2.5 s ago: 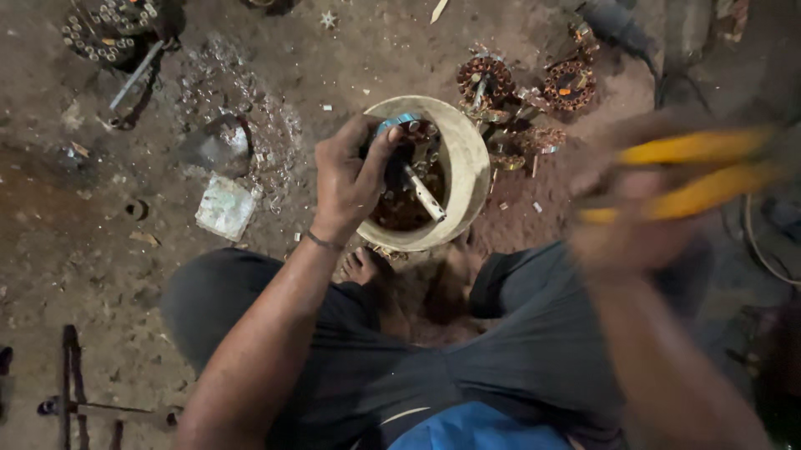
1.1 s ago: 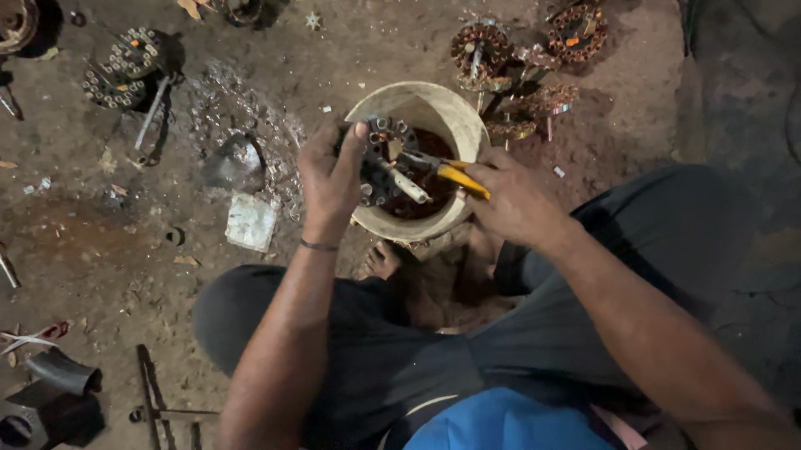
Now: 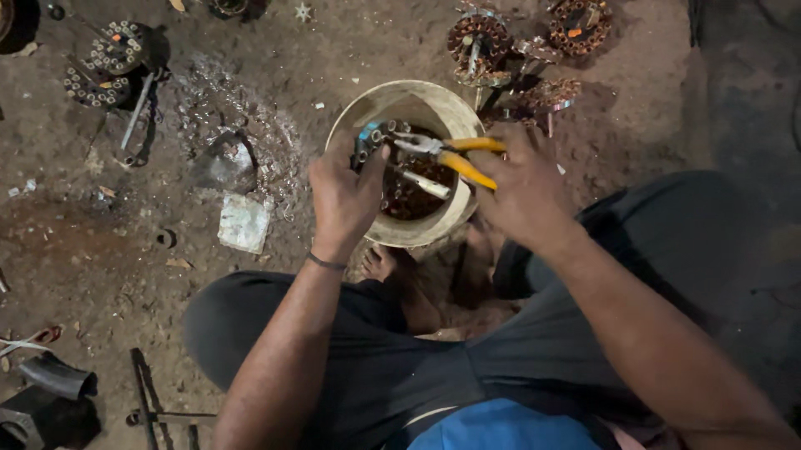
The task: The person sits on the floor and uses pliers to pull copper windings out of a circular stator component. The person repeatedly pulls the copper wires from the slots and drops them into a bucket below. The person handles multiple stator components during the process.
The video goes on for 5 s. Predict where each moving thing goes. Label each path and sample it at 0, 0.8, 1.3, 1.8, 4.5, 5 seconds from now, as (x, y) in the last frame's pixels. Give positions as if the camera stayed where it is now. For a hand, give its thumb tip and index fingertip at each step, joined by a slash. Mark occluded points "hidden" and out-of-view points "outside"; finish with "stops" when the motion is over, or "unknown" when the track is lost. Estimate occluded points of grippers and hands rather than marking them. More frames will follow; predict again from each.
round stator with metal shaft: (386, 162) (355, 159) (375, 153) (388, 166) hidden hidden
yellow-handled pliers: (448, 154) (468, 179) (441, 158) (452, 179) (439, 233) (449, 237)
left hand: (382, 149)/(371, 128) (331, 133)/(328, 133) (371, 141)/(356, 120) (341, 137)/(340, 125) unknown
right hand: (476, 186)/(472, 152) (475, 204)/(482, 188) (454, 191)/(457, 156) (452, 207)/(448, 214) (466, 265)/(474, 259) (444, 241)/(438, 205)

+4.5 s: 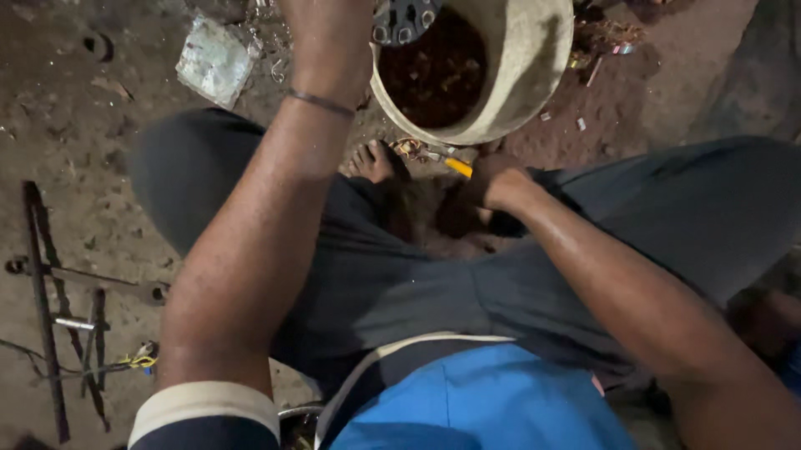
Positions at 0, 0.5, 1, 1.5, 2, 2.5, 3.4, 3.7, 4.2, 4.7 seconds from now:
round stator with metal shaft: hidden hidden hidden outside (502, 10) (523, 10) (502, 45) (509, 24) (485, 17) (499, 1)
yellow-handled pliers: (456, 165) (468, 171) (482, 178) (575, 115) (549, 88) (544, 91) (542, 139) (543, 112) (518, 86) (536, 93)
right hand: (475, 204)/(483, 201) (457, 175)/(460, 135) (509, 206)/(509, 195) (573, 164)/(559, 143) (551, 138)/(559, 83) (533, 136)/(540, 118) (561, 199)/(540, 162) (541, 172)/(536, 154) (516, 133)/(524, 97) (545, 148)/(540, 103)

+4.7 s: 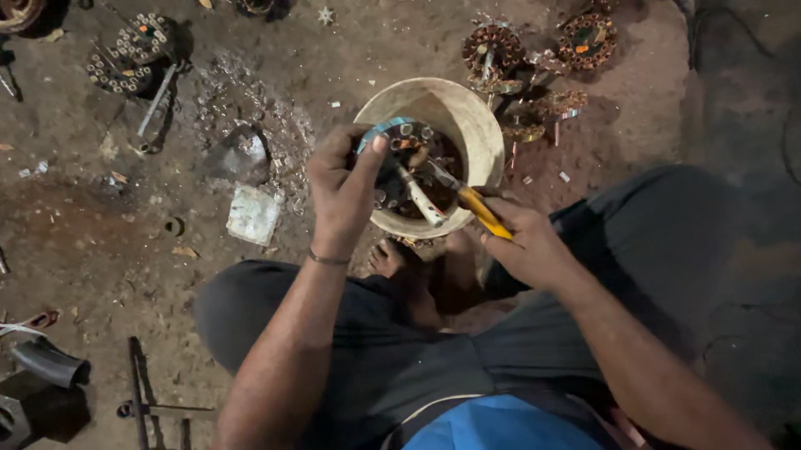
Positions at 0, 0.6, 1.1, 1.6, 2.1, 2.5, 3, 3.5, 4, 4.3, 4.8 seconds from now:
round stator with metal shaft: (398, 160) (411, 150) (425, 147) (430, 137) (395, 185) (322, 239) (327, 219) (352, 232) (381, 215) (372, 228) (365, 229)
yellow-handled pliers: (468, 196) (470, 193) (466, 194) (494, 191) (463, 215) (381, 297) (443, 253) (423, 276) (435, 276) (450, 262) (443, 294)
left hand: (379, 141)/(378, 138) (415, 162)/(404, 140) (427, 173)/(430, 150) (383, 146)/(380, 118) (353, 127)/(351, 168) (313, 140)/(340, 204) (296, 138)/(329, 183) (357, 147)/(372, 192) (378, 144)/(388, 177) (370, 151)/(370, 186) (359, 148)/(366, 186)
right hand: (487, 239)/(476, 201) (476, 224)/(477, 212) (465, 219)/(472, 216) (485, 224)/(497, 208) (462, 241)/(470, 214) (406, 338)/(399, 344) (448, 295)/(442, 283) (435, 311)/(415, 301) (441, 312)/(434, 314) (467, 302)/(451, 266) (468, 333)/(440, 313)

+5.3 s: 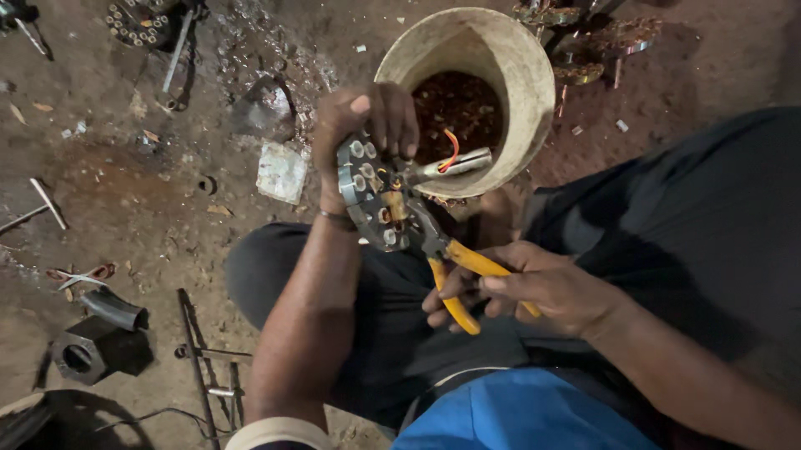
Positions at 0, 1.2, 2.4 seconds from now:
round stator with metal shaft: (376, 191) (391, 141) (329, 185)
yellow-handled pliers: (448, 256) (471, 187) (419, 250)
left hand: (353, 105)/(377, 144) (340, 46)/(357, 97) (314, 72)/(347, 149)
right hand: (485, 282)/(451, 293) (461, 216)/(466, 196) (428, 278)/(417, 282)

